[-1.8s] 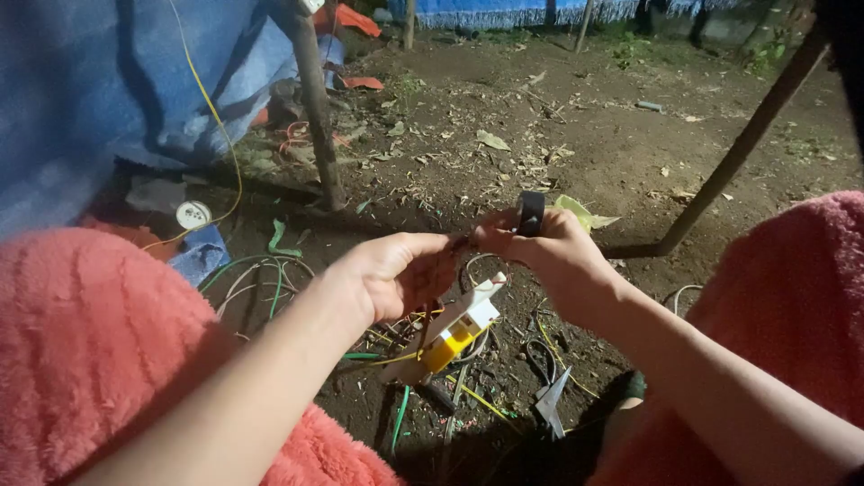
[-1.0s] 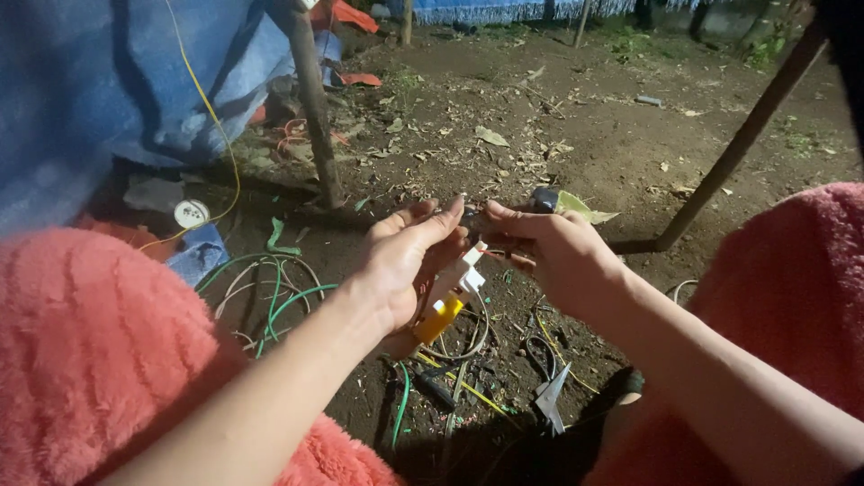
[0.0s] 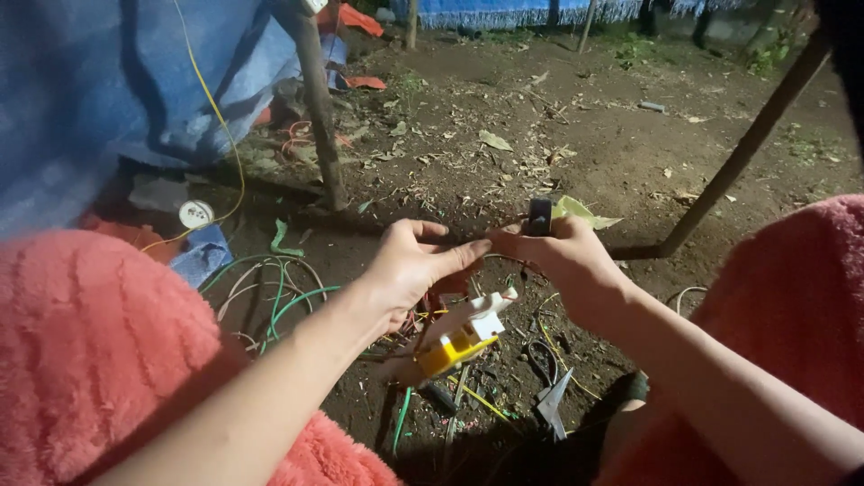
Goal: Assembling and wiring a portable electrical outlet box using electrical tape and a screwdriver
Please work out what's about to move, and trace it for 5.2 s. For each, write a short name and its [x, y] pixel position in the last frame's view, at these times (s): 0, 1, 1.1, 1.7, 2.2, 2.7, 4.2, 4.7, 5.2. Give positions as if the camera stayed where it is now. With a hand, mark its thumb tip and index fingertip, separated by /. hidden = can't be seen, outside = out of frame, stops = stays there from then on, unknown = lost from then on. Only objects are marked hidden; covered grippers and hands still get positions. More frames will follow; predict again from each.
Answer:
black electrical tape roll: [540, 216] [535, 218] [534, 219] [519, 216] [523, 208] [548, 266] [528, 228] [494, 238] [514, 221]
yellow and white outlet box with wires: [456, 340] [448, 331] [445, 330] [448, 315] [445, 318] [434, 294] [452, 306] [429, 284] [434, 288]
left hand: [485, 242]/[445, 237] [473, 237]/[433, 217] [470, 246]/[434, 209] [450, 222]/[432, 192] [465, 228]/[426, 196] [410, 207]/[395, 184] [460, 244]/[452, 193] [446, 219]/[435, 179] [425, 254]/[416, 181]
right hand: [483, 235]/[502, 241] [499, 240]/[499, 248] [500, 236]/[505, 244] [498, 237]/[498, 254] [486, 223]/[489, 241] [533, 238]/[525, 251] [538, 196]/[525, 203] [472, 267]/[466, 274] [491, 236]/[493, 250]

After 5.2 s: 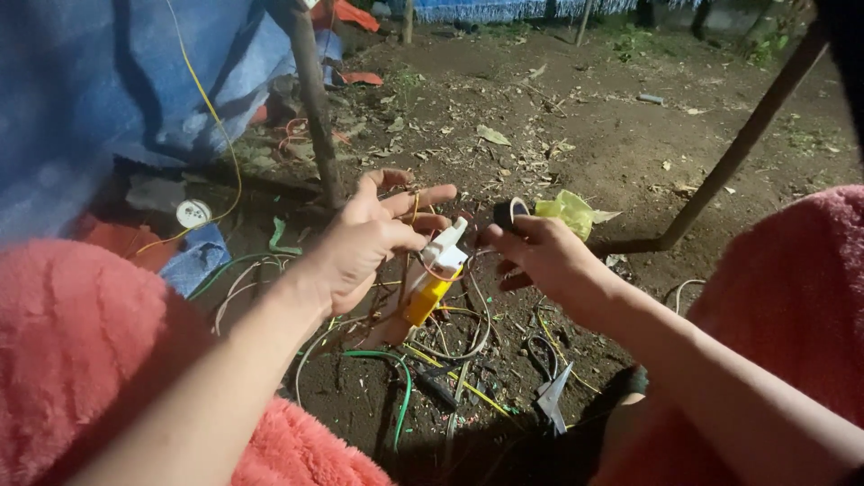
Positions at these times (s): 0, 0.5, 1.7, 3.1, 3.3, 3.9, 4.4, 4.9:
black electrical tape roll: [510, 215] [475, 212] [455, 225] [454, 261] [468, 269] [458, 269] [462, 257] [494, 226]
yellow and white outlet box with wires: [429, 283] [409, 288] [421, 308] [421, 311] [422, 304] [424, 312] [419, 308] [459, 296]
left hand: [420, 249]/[410, 175] [431, 245]/[443, 194] [469, 236]/[452, 220] [457, 224]/[456, 222] [460, 237]/[457, 236] [467, 234]/[421, 199] [429, 247]/[421, 196] [426, 250]/[441, 253]
right hand: [487, 230]/[489, 244] [472, 228]/[456, 228] [456, 253]/[438, 254] [455, 230]/[449, 266] [452, 241]/[453, 250] [453, 235]/[454, 231] [479, 236]/[448, 222] [526, 202]/[513, 207]

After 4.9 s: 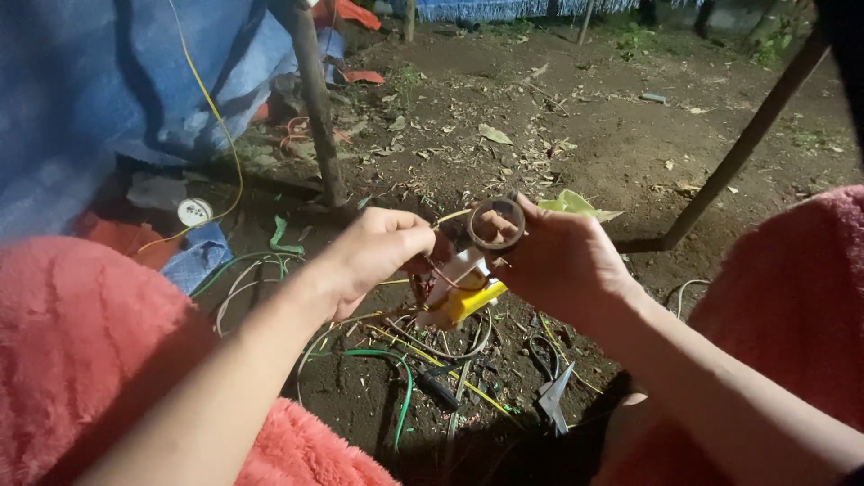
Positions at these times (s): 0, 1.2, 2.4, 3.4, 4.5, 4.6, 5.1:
black electrical tape roll: [495, 224] [466, 269] [462, 295] [456, 256] [444, 270] [444, 270] [447, 256]
yellow and white outlet box with wires: [460, 294] [442, 283] [438, 315] [441, 310] [441, 323] stops
left hand: [427, 248]/[442, 252] [437, 252]/[457, 246] [463, 261]/[454, 274] [449, 221]/[453, 230] [438, 240]/[434, 230] [438, 238]/[436, 229] [447, 236]/[440, 222]
right hand: [528, 200]/[515, 205] [465, 235]/[463, 245] [467, 259]/[464, 266] [464, 234]/[477, 253] [462, 251]/[462, 257] [462, 254]/[463, 258] [452, 277]/[464, 270]

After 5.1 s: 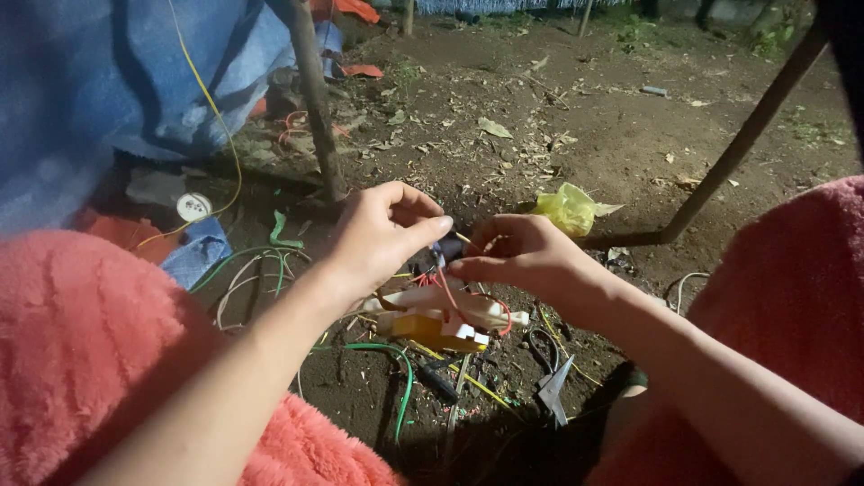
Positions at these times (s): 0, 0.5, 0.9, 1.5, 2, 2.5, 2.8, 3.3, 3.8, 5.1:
black electrical tape roll: [447, 248] [457, 247] [449, 255] [463, 205] [456, 229] [467, 265] [461, 273] [451, 238] [459, 205] [478, 274]
yellow and white outlet box with wires: [440, 321] [449, 333] [443, 333] [456, 322] [463, 340] [463, 330] [465, 328] [456, 329] [462, 317] [464, 332]
left hand: [446, 228]/[440, 215] [459, 233]/[442, 222] [448, 246]/[436, 255] [435, 212]/[431, 218] [445, 191]/[441, 216] [473, 254]/[460, 249] [466, 293]/[438, 253] [467, 274]/[432, 235] [466, 216]/[454, 218] [493, 281]/[468, 266]
right hand: [451, 270]/[463, 263] [452, 265]/[467, 267] [453, 258]/[454, 258] [466, 240]/[468, 244] [465, 252]/[464, 250] [477, 250]/[469, 243] [478, 251]/[474, 242] [465, 249]/[464, 248] [478, 237]/[476, 237] [477, 251]/[469, 250]

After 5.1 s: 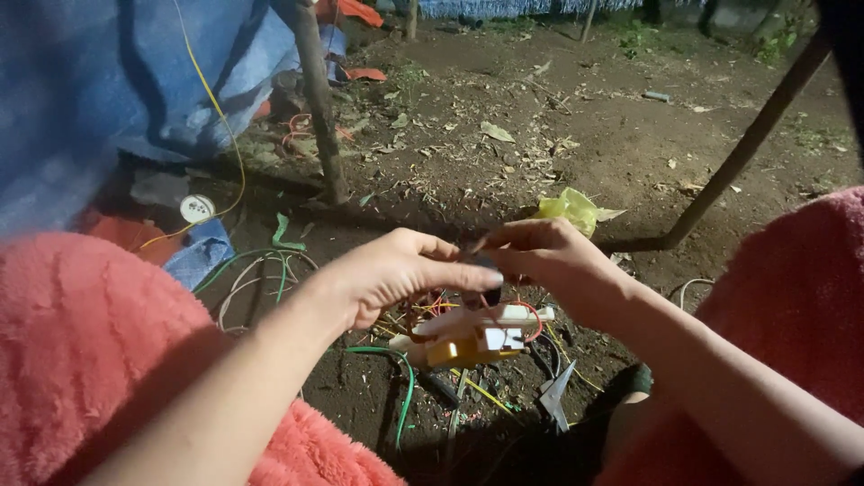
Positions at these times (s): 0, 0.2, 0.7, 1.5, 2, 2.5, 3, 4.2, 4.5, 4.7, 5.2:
yellow and white outlet box with wires: [468, 337] [458, 334] [422, 356] [462, 428] [464, 429] [441, 440] [425, 417] [435, 388] [433, 400] [434, 396] [385, 399]
left hand: [498, 287]/[472, 271] [469, 298]/[455, 259] [461, 265]/[444, 290] [437, 364]/[435, 371] [444, 359]/[447, 363] [437, 363]/[445, 362] [456, 353]/[451, 357] [426, 323]/[432, 342] [426, 332]/[430, 351] [420, 336]/[425, 356] [351, 329]/[328, 335]
right hand: [481, 256]/[473, 255] [479, 252]/[471, 254] [451, 282]/[458, 298] [451, 346]/[457, 370] [454, 360]/[462, 389] [451, 376]/[446, 391] [464, 410]/[450, 387] [463, 360]/[433, 361] [464, 367]/[439, 376] [462, 373]/[441, 379] [448, 332]/[446, 324]

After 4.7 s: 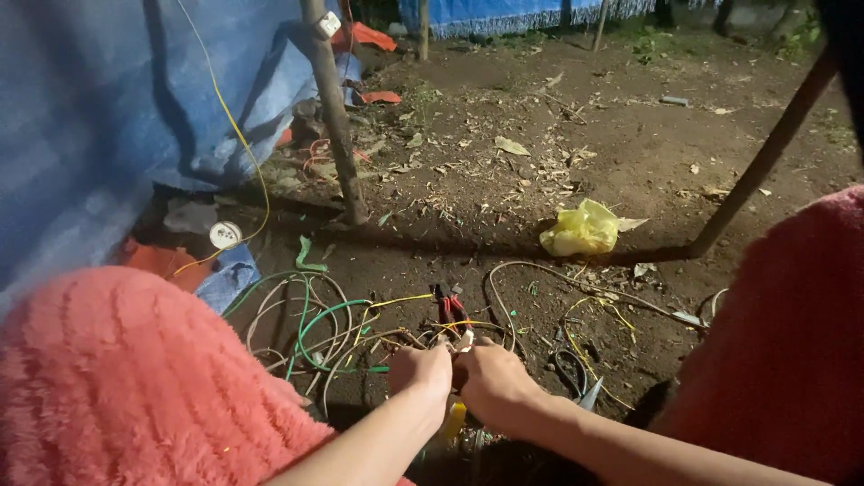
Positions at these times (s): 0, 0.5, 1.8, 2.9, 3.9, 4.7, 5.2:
black electrical tape roll: hidden hidden [530, 288] [525, 300] [516, 260] [542, 239] [537, 238]
yellow and white outlet box with wires: [455, 410] [407, 414] [460, 322] [475, 314] [479, 357] [488, 350] [488, 366]
left hand: [438, 350]/[444, 370] [372, 344]/[350, 351] [450, 225]/[452, 225] [464, 219]/[467, 213] [468, 271]/[483, 249] [474, 253]/[469, 238] [470, 268]/[465, 223]
right hand: [481, 386]/[461, 393] [465, 345]/[463, 337] [525, 254]/[525, 278] [496, 253]/[506, 290] [491, 263]/[500, 287] [499, 267]/[503, 263] [494, 257]/[501, 262]

